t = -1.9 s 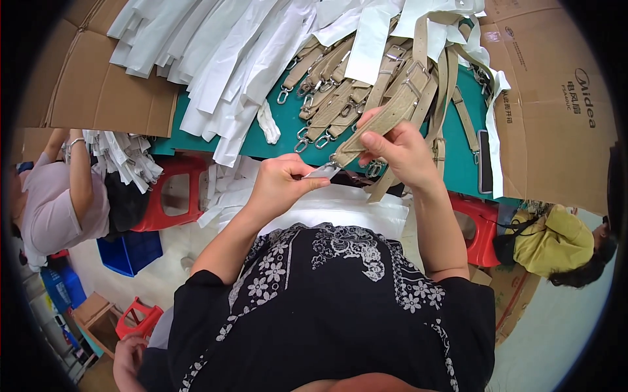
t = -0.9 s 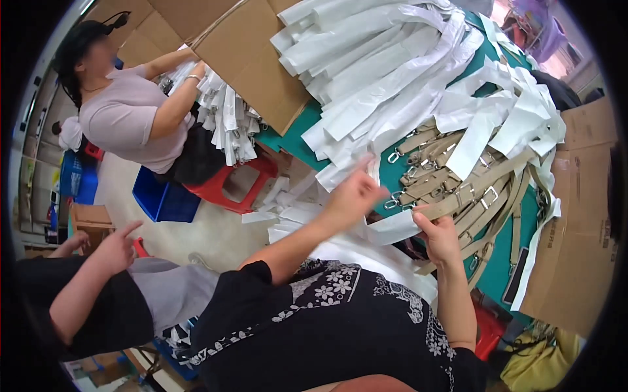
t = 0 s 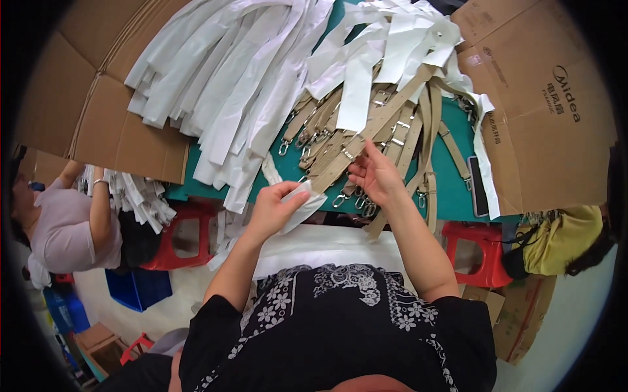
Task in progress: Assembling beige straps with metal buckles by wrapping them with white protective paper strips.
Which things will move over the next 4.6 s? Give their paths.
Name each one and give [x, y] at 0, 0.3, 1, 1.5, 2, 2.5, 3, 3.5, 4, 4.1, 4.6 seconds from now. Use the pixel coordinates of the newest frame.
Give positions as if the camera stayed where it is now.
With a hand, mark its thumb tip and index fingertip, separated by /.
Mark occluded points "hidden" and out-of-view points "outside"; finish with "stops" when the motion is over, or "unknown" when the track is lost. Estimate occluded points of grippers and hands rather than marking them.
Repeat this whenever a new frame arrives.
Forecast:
beige strap with metal buckle: [368, 132] [366, 125] [347, 156] [343, 160] [340, 151] [333, 159] [307, 177] [290, 178] [289, 195] [279, 203] [271, 212]
white paper sleeve: [302, 206] [295, 200] [285, 213] [277, 214] [280, 208] [265, 215] [252, 214] [257, 214] [260, 220] [254, 224] [254, 224]
left hand: [306, 197]/[306, 192] [291, 184]/[297, 182] [282, 207]/[277, 207] [278, 207]/[276, 204] [274, 203]/[272, 202] [260, 201]/[259, 200] [245, 208]/[243, 204] [251, 204]/[249, 202] [247, 215]/[245, 211] [245, 215]/[243, 212] [250, 220]/[246, 216]
right hand: [365, 144]/[352, 149] [338, 155]/[336, 158] [322, 183]/[318, 172] [303, 212]/[299, 199] [289, 196]/[289, 186] [277, 197]/[271, 191] [303, 161]/[288, 158] [305, 161]/[287, 151] [268, 215]/[266, 203] [262, 220]/[261, 204] [262, 221]/[261, 213]

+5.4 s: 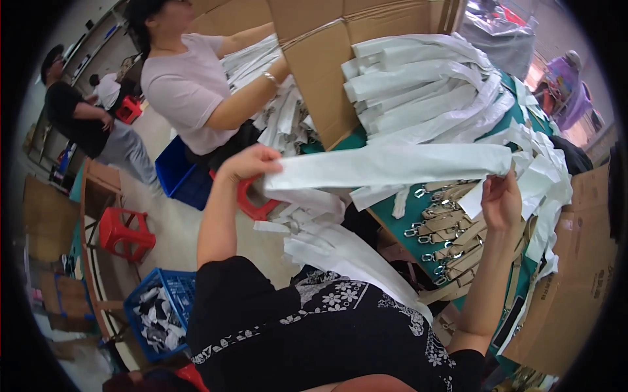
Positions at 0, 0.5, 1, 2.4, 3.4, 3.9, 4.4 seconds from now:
white paper sleeve: [388, 165] [337, 142] [413, 242] [420, 276] stops
white paper sleeve: hidden hidden hidden hidden [374, 150] [249, 213] [390, 248]
left hand: [283, 171]/[284, 172] [199, 141]/[200, 145] [299, 208]/[296, 210] [423, 198]/[424, 196] [270, 54]/[281, 51] [220, 30]/[238, 31] [419, 241]/[417, 238]
right hand: [508, 167]/[500, 158] [487, 144]/[473, 137] [517, 264]/[512, 249] [489, 221]/[488, 208] [482, 230]/[483, 230] [479, 230]/[473, 234] [489, 243]/[480, 241]

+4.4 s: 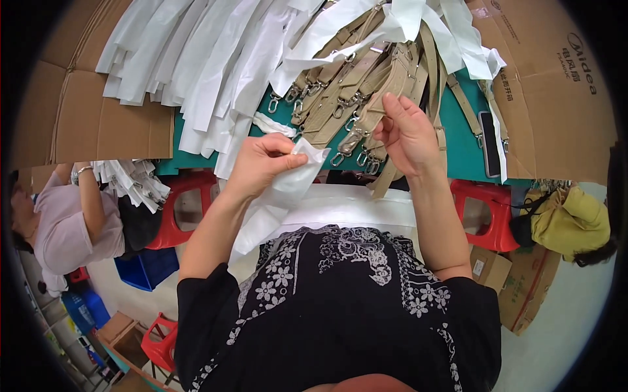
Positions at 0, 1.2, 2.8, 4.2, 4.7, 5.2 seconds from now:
beige strap with metal buckle: [385, 98] [340, 98] [377, 80] [339, 84] [332, 72] [337, 68]
white paper sleeve: [280, 196] [259, 194] [296, 170] [296, 177] [270, 165] [270, 158]
loose bunch of white paper strips: [397, 20] [397, 20] outside outside outside outside
left hand: [303, 159]/[300, 158] [270, 167]/[274, 172] outside [292, 156]/[299, 163] [265, 144]/[276, 152] [263, 143]/[274, 151]
right hand: [389, 95]/[376, 101] [339, 90]/[334, 94] [330, 146]/[321, 140] [306, 127]/[302, 131] [449, 78]/[449, 71] outside

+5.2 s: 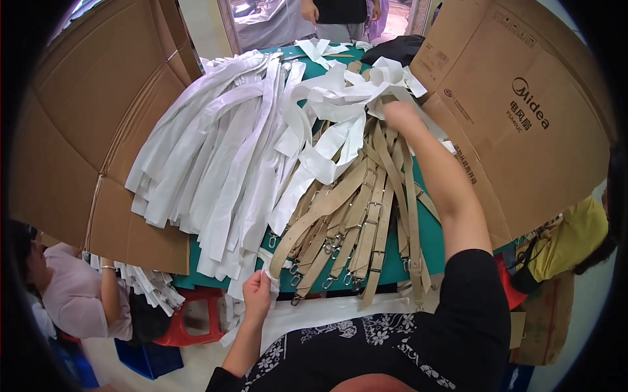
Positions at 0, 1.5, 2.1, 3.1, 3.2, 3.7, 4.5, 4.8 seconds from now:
beige strap with metal buckle: [319, 208] [313, 234] [272, 254] [283, 243] [279, 256] [281, 244] [334, 262] hidden
white paper sleeve: [272, 284] [261, 290] [267, 287] [265, 284] [263, 289] [266, 286] [296, 286] [362, 317]
loose bunch of white paper strips: [353, 93] [325, 133] stops
left hand: [266, 273]/[275, 279] [253, 289]/[258, 291] [253, 284]/[255, 293] [249, 280]/[253, 291] [248, 283]/[252, 283] [254, 282]/[254, 293] [275, 307]/[271, 290] [272, 335]/[262, 326]
right hand: [389, 120]/[387, 118] [285, 253]/[273, 244] [265, 267]/[254, 256] [269, 268]/[257, 257] [261, 285]/[251, 266] [312, 207]/[303, 201] [323, 276]/[326, 267] [484, 276]/[479, 271]

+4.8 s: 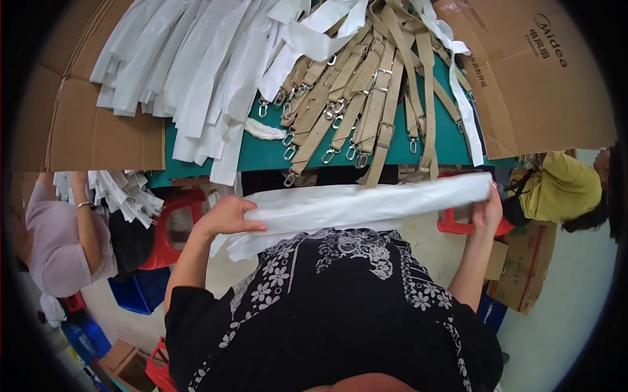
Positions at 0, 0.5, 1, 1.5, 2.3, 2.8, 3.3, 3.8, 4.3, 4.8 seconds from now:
white paper sleeve: [368, 204] [349, 199] stops
white paper sleeve: hidden [315, 39] [315, 39] [306, 41] [200, 195] [114, 193] [336, 151] [368, 133] [327, 140] [287, 146]
beige strap with metal buckle: hidden [432, 79] [432, 79] [432, 79] [432, 79] [430, 72] [434, 79] [405, 49] [370, 96] [404, 74]
left hand: [263, 229]/[251, 219] [271, 193]/[264, 185] [271, 140]/[262, 130] [283, 30]/[290, 22] unknown
right hand: [490, 185]/[485, 179] [436, 215]/[436, 217] [438, 105]/[438, 104] [372, 37]/[374, 33] [273, 218]/[253, 208] [412, 82]/[419, 82] [421, 37]/[416, 42] [407, 3]/[392, 2] [387, 73]/[381, 67] [413, 46]/[392, 52]

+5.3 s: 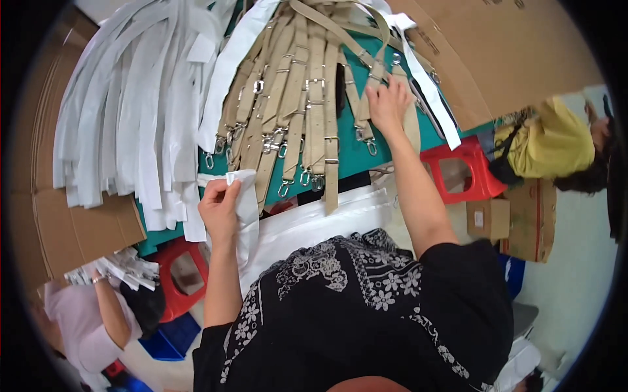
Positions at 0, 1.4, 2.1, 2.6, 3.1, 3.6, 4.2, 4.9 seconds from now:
white paper sleeve: [245, 206] [253, 206] [254, 214] [259, 211] [257, 210] [245, 208] [230, 195] [238, 227]
beige strap with metal buckle: [378, 71] [343, 43] [340, 11] [276, 60] [337, 23] [327, 23] [310, 40] [259, 121]
loose bunch of white paper strips: outside outside outside [229, 15] [226, 35] [222, 57] stops
left hand: [236, 184]/[234, 186] [251, 197]/[245, 196] [249, 199]/[243, 199] [254, 208]/[245, 204] [252, 202]/[245, 200] [238, 190]/[234, 190] [226, 183]/[223, 183] [231, 222]/[227, 214]
right hand: [370, 91]/[380, 93] [331, 7]/[340, 11] [336, 8]/[342, 6] outside [334, 42]/[347, 38] [370, 39]/[365, 29] [318, 51]/[294, 54] [248, 108]/[237, 106]

